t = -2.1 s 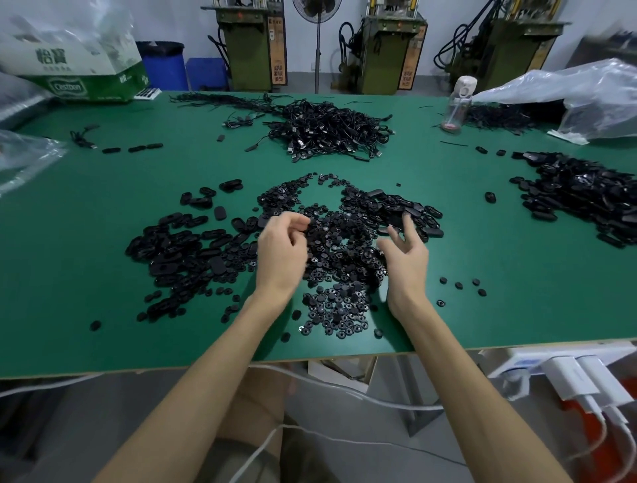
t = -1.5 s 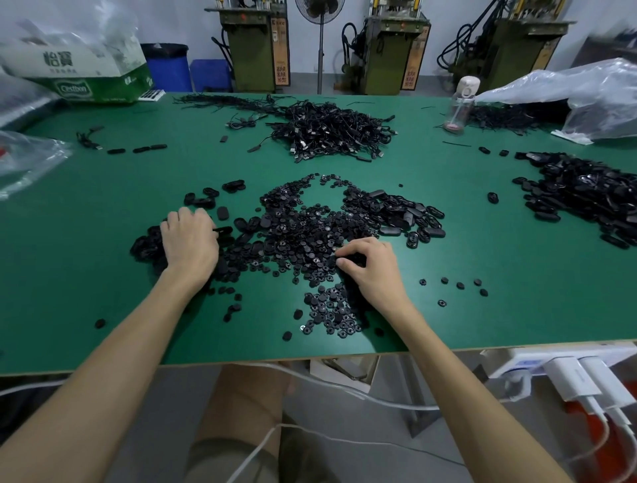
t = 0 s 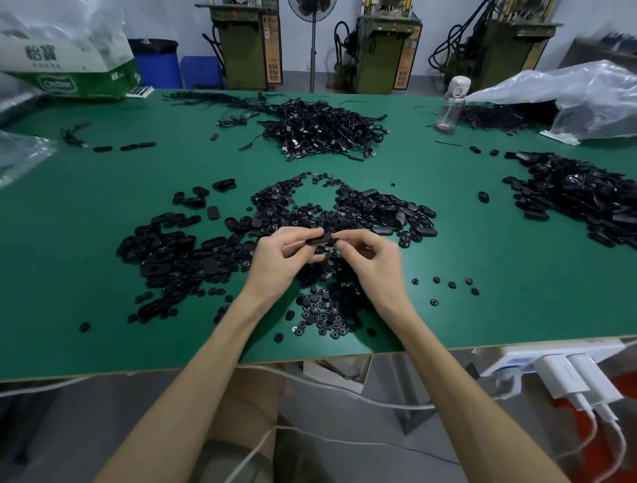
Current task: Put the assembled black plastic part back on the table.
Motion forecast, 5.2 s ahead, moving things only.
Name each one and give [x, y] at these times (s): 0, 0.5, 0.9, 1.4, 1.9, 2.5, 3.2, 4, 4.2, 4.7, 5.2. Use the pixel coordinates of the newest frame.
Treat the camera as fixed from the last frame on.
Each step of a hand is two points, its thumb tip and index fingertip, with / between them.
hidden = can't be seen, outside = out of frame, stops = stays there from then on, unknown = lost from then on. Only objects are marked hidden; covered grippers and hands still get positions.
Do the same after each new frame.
black oval plastic shell: [320, 240] [321, 243] [319, 240] [322, 243] [324, 246] [321, 249] [325, 246] [326, 249] [329, 248] [322, 250] [314, 252]
left hand: [309, 247]/[317, 231] [312, 247]/[315, 234] [309, 245]/[312, 234] [316, 249]/[316, 238] [314, 248]/[326, 236] [314, 253]/[323, 245] [320, 253]/[324, 238] [322, 255]/[326, 242] [319, 255]/[324, 244] [322, 257]/[321, 246] [315, 258]/[318, 248]
right hand: [339, 242]/[334, 238] [336, 245]/[336, 239] [334, 245]/[338, 240] [330, 249]/[331, 245] [335, 245]/[333, 245] [332, 249]/[331, 250] [333, 250]/[332, 249] [332, 253]/[337, 247] [328, 254]/[336, 245] [329, 256]/[331, 251] [324, 259]/[327, 253]

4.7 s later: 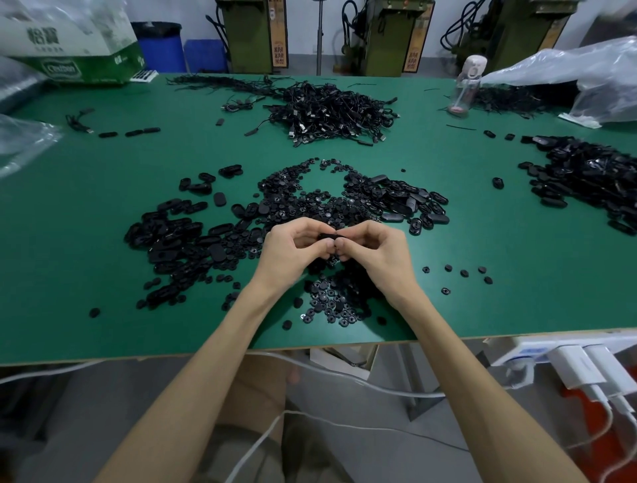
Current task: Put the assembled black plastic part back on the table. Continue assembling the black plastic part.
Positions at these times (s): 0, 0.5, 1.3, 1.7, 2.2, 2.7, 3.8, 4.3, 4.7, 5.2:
black oval plastic shell: [330, 237] [323, 239] [371, 207] hidden hidden hidden hidden hidden hidden hidden
black oval plastic shell: hidden hidden hidden hidden hidden hidden hidden hidden [262, 194] [331, 225]
small round black button insert: hidden hidden hidden hidden hidden [332, 251] [336, 239] [336, 240] [339, 236] [339, 231]
left hand: [331, 244]/[330, 233] [324, 245]/[327, 235] [282, 218]/[282, 204] [255, 219]/[252, 213] [239, 219]/[240, 219] [257, 214]/[244, 211] [219, 205]/[220, 193] [230, 209]/[234, 200] [257, 201]/[265, 188] [329, 236]/[329, 221]
right hand: [338, 243]/[339, 238] [333, 247]/[336, 240] [372, 227]/[376, 202] [377, 230]/[394, 198] [330, 250]/[331, 241] [331, 253]/[333, 251] [337, 241]/[338, 242] [336, 242]/[336, 242] [342, 239]/[339, 235] [346, 236]/[343, 230]

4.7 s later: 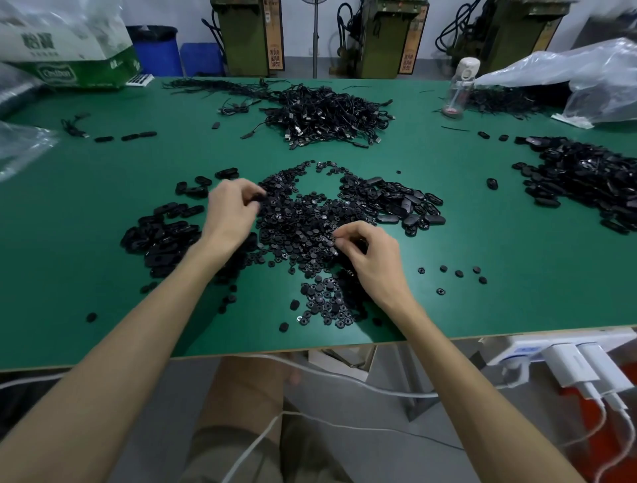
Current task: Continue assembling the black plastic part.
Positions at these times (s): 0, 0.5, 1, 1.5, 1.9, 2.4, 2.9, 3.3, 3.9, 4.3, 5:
black oval plastic shell: [258, 197] [327, 227] [330, 228] [333, 230] [331, 233] [333, 236] [331, 236] [335, 235] [330, 238] [325, 239] [336, 235]
left hand: [253, 204]/[261, 191] [325, 238]/[325, 224] [328, 243]/[329, 223] [327, 243]/[329, 227] [326, 245]/[329, 229] [330, 247]/[332, 228] [321, 242]/[328, 233] [325, 242]/[330, 234] [325, 244]/[331, 236] [320, 243]/[328, 235] [327, 239]/[328, 226]
right hand: [338, 241]/[334, 237] [342, 238]/[338, 232] [341, 237]/[340, 231] [344, 238]/[345, 232] [343, 237]/[341, 234] [341, 240]/[339, 238] [333, 244]/[333, 241] [343, 234]/[339, 223] [337, 238]/[337, 233] [337, 243]/[332, 234] [351, 237]/[337, 229]

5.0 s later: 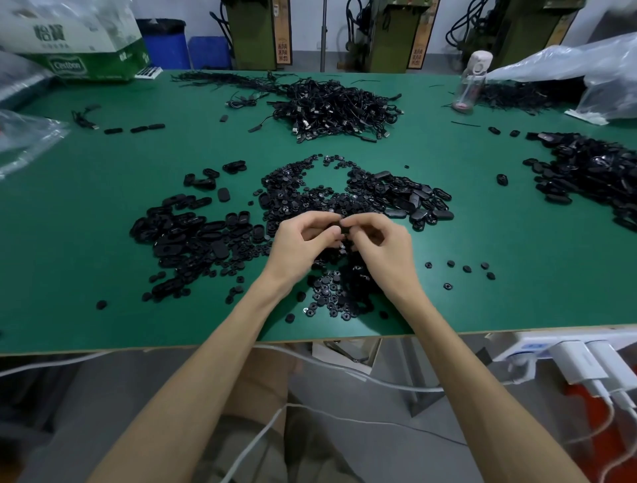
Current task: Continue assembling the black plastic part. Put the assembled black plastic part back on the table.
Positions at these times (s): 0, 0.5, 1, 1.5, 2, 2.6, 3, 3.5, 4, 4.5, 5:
black oval plastic shell: hidden hidden hidden [262, 198] [334, 220] [334, 224] [338, 226] [330, 222] [336, 221] stops
small round black button insert: hidden hidden hidden [342, 239] [346, 226] [342, 226] [347, 228] [347, 226] [348, 226] [346, 225] hidden
left hand: [334, 232]/[335, 219] [308, 226]/[324, 213] [178, 227]/[187, 225] [255, 198]/[258, 193] [329, 221]/[333, 215] [329, 224]/[330, 225] [333, 219]/[346, 225] [324, 231]/[336, 218] [330, 229]/[339, 221] [335, 221]/[339, 223] [336, 229]/[335, 224]
right hand: [359, 230]/[344, 222] [380, 227]/[388, 202] [337, 242]/[344, 228] [347, 240]/[347, 239] [353, 229]/[348, 227] [349, 233]/[343, 222] [353, 231]/[349, 227] stops

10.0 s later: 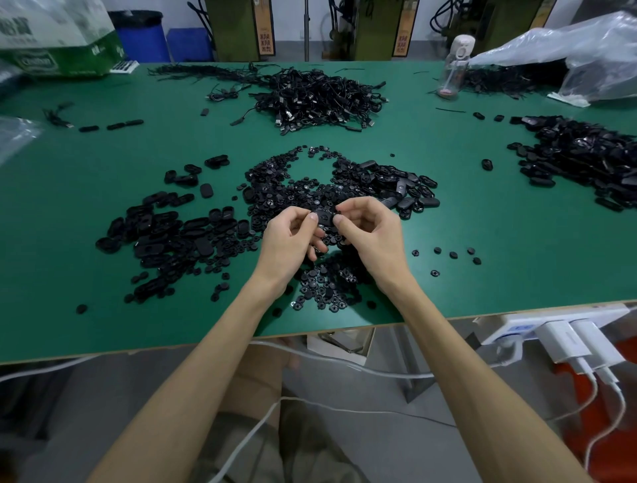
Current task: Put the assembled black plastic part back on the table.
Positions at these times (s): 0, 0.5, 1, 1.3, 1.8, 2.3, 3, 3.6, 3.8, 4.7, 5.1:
left hand: [313, 216]/[317, 224] [313, 217]/[316, 223] [318, 220]/[321, 225] [321, 224]/[324, 226] stops
right hand: [338, 219]/[340, 211] [338, 219]/[338, 213] [338, 224]/[338, 215] [338, 226]/[333, 223] [336, 224]/[334, 220] [329, 225]/[338, 222] [333, 223]/[333, 219] [328, 226]/[330, 221] [334, 223]/[336, 218] stops

